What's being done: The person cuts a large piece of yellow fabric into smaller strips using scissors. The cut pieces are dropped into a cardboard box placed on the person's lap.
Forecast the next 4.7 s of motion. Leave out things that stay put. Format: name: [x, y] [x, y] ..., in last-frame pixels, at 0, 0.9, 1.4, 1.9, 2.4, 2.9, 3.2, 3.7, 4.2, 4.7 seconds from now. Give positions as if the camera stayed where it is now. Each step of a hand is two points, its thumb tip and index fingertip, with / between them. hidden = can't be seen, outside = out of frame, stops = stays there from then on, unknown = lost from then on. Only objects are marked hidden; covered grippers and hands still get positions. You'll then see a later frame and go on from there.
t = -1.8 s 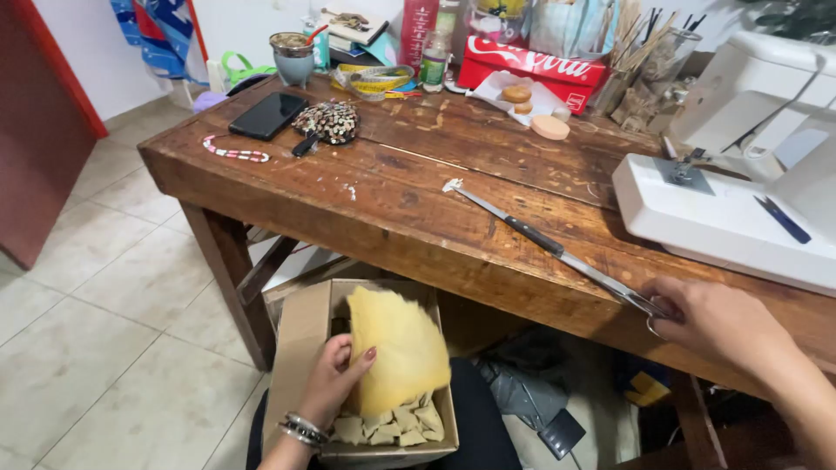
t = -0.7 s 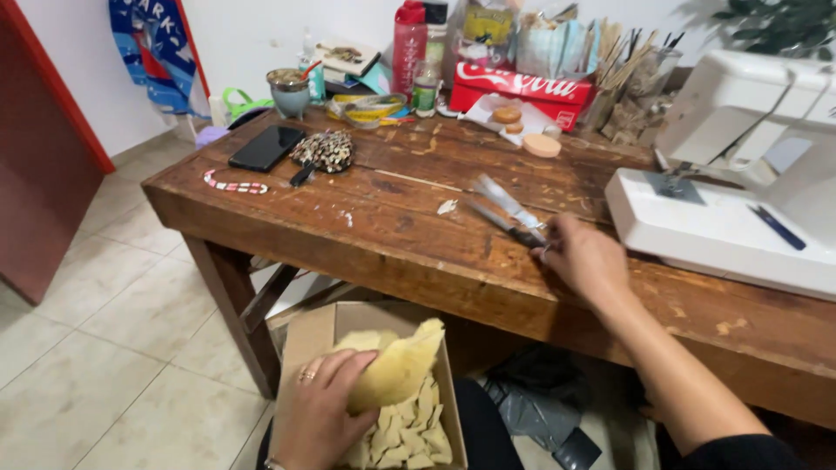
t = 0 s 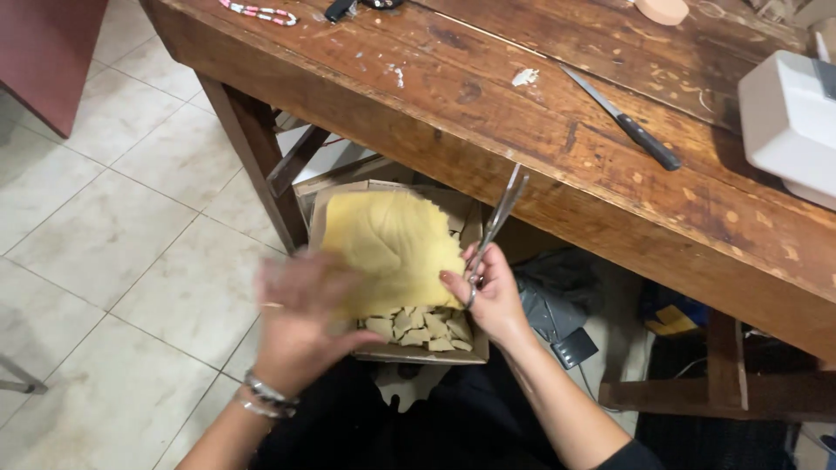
yellow fabric piece: [389, 252] [338, 287] [341, 296] [353, 315] [346, 312] [357, 308] [350, 309] [364, 330] [368, 337] [361, 335]
metal scissors: [490, 235] [445, 321] [430, 311] [437, 320] [440, 324] [432, 334] [434, 325] [432, 331] [439, 332] [450, 321]
left hand: [384, 333]/[358, 272] [335, 329]/[324, 305] [337, 329]/[329, 309] [340, 359]/[340, 333] [328, 341]/[331, 324] [349, 343]/[350, 318] [336, 341]/[338, 321] [348, 362]/[349, 346] [343, 378]/[347, 348] [333, 370]/[337, 339]
right hand: [443, 275]/[463, 256] [442, 366]/[437, 351] [419, 353]/[433, 365] [430, 365]/[440, 358] [438, 364]/[449, 373] [421, 372]/[431, 384] [432, 374]/[437, 381] [420, 374]/[438, 378] [432, 388]/[457, 356] [451, 368]/[465, 362]

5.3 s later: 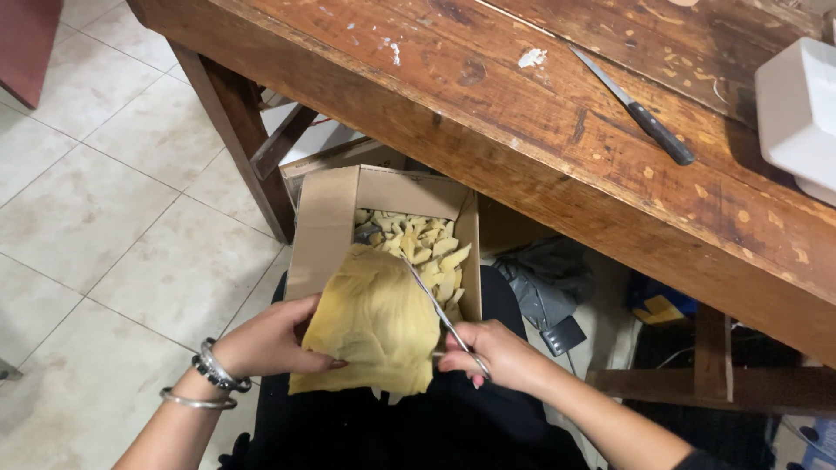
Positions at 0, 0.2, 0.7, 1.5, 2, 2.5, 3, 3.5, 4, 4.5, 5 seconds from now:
yellow fabric piece: [371, 322] [358, 289] [390, 239] [379, 297] [389, 271] [357, 304] [362, 319] [350, 311] [361, 322] [344, 323] [359, 317]
metal scissors: [443, 315] [468, 296] [487, 272] [448, 299] [474, 288] [459, 308] [434, 318] [459, 328] [433, 320] [445, 318] [430, 326]
left hand: [337, 366]/[347, 321] [326, 352]/[318, 296] [354, 245]/[382, 236] [331, 314]/[372, 240] [357, 269]/[337, 216] [339, 305]/[295, 238] [345, 316]/[312, 260] [326, 314]/[287, 255] [339, 323]/[309, 262] [317, 324]/[288, 266] [341, 322]/[302, 266]
right hand: [438, 365]/[461, 361] [472, 340]/[473, 342] [488, 302]/[458, 308] [442, 363]/[470, 338] [479, 323]/[487, 342] [454, 365]/[469, 351] [420, 370]/[454, 364] [448, 385]/[462, 361] [418, 375]/[450, 364] [441, 358]/[451, 370] [418, 366]/[430, 374]

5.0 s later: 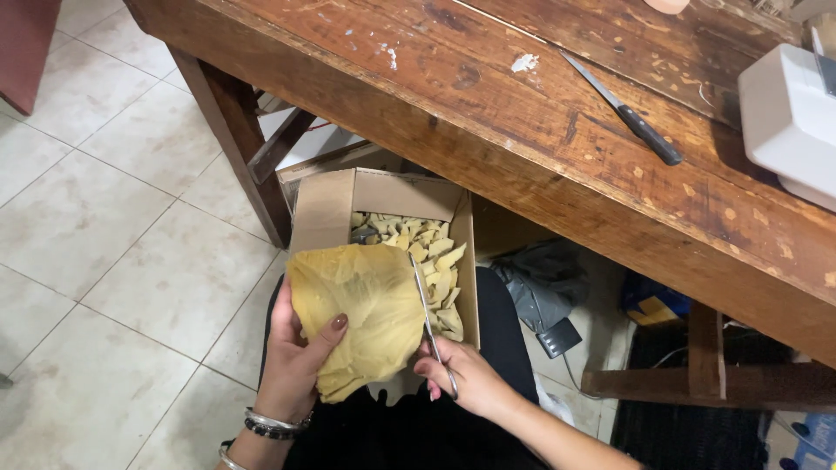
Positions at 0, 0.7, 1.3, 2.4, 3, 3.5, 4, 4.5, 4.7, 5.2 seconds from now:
yellow fabric piece: [358, 315] [361, 333] [358, 328] [382, 341] [371, 330] [371, 322] [369, 306] [352, 304] [362, 312] [355, 310]
metal scissors: [428, 324] [435, 329] [441, 317] [438, 334] [430, 341] [443, 318] [447, 269] [446, 330] [434, 329] [427, 325]
left hand: [341, 318]/[301, 265] [337, 333]/[314, 277] [335, 326]/[312, 269] [370, 341]/[341, 283] [358, 325]/[331, 274] [361, 322]/[322, 267] [358, 320]/[348, 284] [343, 325]/[342, 295] [358, 332]/[352, 298] [347, 321]/[347, 303]
right hand: [416, 363]/[428, 371] [434, 375]/[439, 367] [437, 370]/[451, 372] [422, 403]/[457, 351] [420, 393]/[450, 390] [445, 365]/[452, 375] [420, 314]/[427, 322] [445, 372]/[440, 369] [426, 371]/[431, 359] [420, 370]/[434, 381]

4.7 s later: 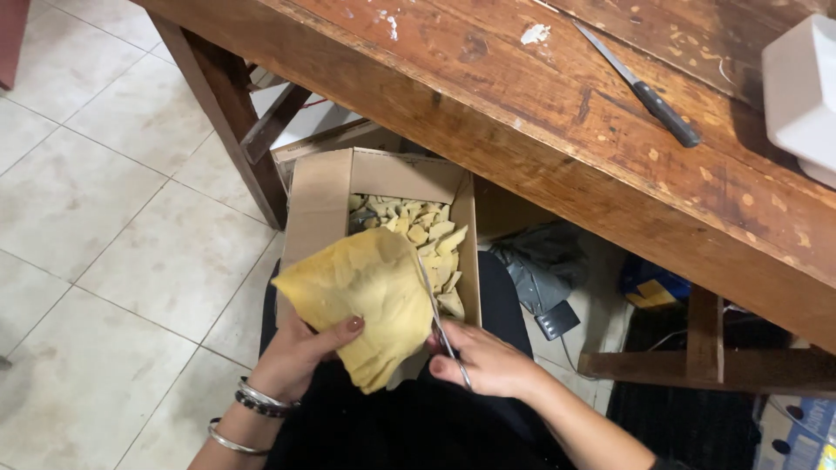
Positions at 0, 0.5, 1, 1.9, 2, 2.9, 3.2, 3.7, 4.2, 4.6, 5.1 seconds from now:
yellow fabric piece: [363, 303] [357, 301] [355, 315] [374, 335] [371, 335] [396, 274] [383, 298] [346, 304] [349, 306] [339, 303] [365, 304]
metal scissors: [438, 320] [430, 315] [429, 317] [441, 323] [435, 318] [492, 239] [442, 251] [445, 315] [424, 314] [438, 318] [425, 323]
left hand: [359, 324]/[353, 288] [348, 312]/[348, 293] [344, 329]/[348, 304] [358, 344]/[367, 321] [355, 343]/[363, 321] [335, 320]/[294, 242] [367, 371]/[322, 226] [334, 331]/[327, 289] [347, 331]/[341, 292] [335, 327]/[326, 285] [380, 331]/[365, 300]
right hand: [430, 363]/[434, 350] [423, 361]/[436, 372] [436, 361]/[444, 368] [439, 366]/[435, 344] [426, 370]/[445, 352] [442, 294]/[442, 266] [428, 295]/[431, 261] [443, 376]/[447, 357] [412, 365]/[434, 368] [444, 367]/[441, 373] [409, 360]/[424, 371]

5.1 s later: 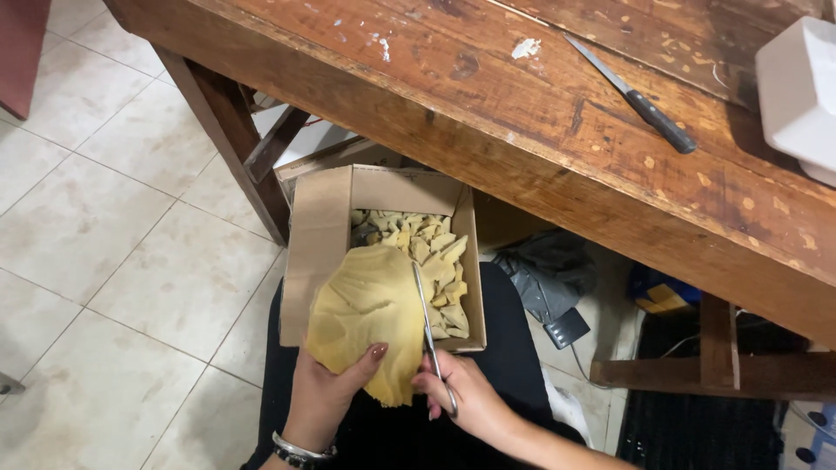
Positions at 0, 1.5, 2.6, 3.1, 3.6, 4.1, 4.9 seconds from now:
yellow fabric piece: [368, 320] [324, 299] [391, 296] [394, 285] [392, 316] [372, 321] [377, 340]
metal scissors: [430, 337] [487, 315] [458, 345] [474, 308] [467, 328] [438, 324] [447, 330]
left hand: [384, 347]/[369, 316] [288, 310]/[331, 285] [333, 297]/[380, 283] [335, 278]/[375, 266] [377, 335]/[380, 300] [357, 331]/[363, 303] [362, 352]/[365, 324]
right hand: [414, 375]/[430, 386] [509, 364]/[524, 361] [444, 370]/[459, 379] [483, 331]/[476, 361] [450, 375]/[463, 349] [424, 369]/[447, 376] [449, 377]/[457, 369]

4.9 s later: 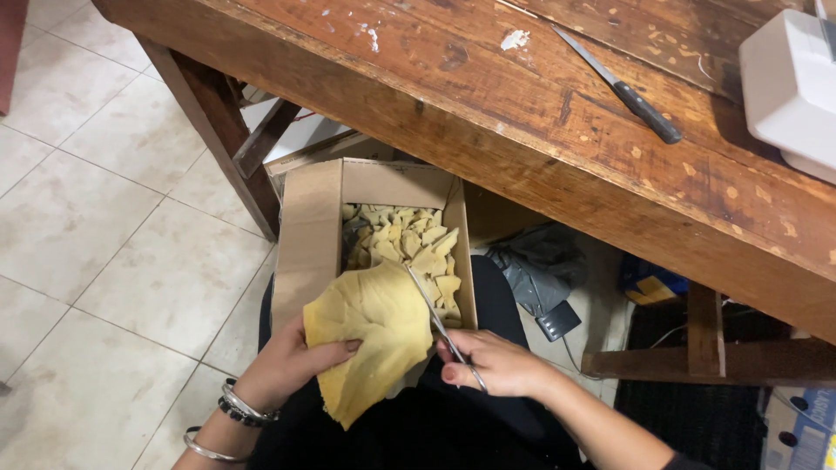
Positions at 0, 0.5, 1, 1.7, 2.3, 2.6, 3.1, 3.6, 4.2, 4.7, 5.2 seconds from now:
yellow fabric piece: [368, 336] [359, 333] [372, 330] [368, 331] [363, 330] [377, 339] [373, 333] [381, 330] [371, 325] [380, 317] [368, 307]
metal scissors: [439, 325] [438, 330] [437, 322] [450, 329] [444, 313] [441, 325] [436, 311] [444, 312] [443, 303] [445, 314] [448, 302]
left hand: [354, 348]/[357, 319] [342, 332]/[347, 322] [357, 344]/[359, 305] [349, 342]/[363, 299] [347, 334]/[358, 306] [360, 350]/[374, 315] [356, 330]/[370, 309] [367, 332]/[389, 304] [360, 316]/[379, 298] [365, 322]/[381, 292] [354, 306]/[364, 284]
right hand: [441, 371]/[449, 363] [433, 372]/[448, 373] [428, 375]/[448, 357] [459, 386]/[461, 353] [450, 362]/[462, 359] [452, 392]/[454, 336] [442, 366]/[464, 354] [452, 379]/[462, 324] [452, 354]/[470, 349] [445, 375]/[465, 333] [455, 357]/[475, 350]

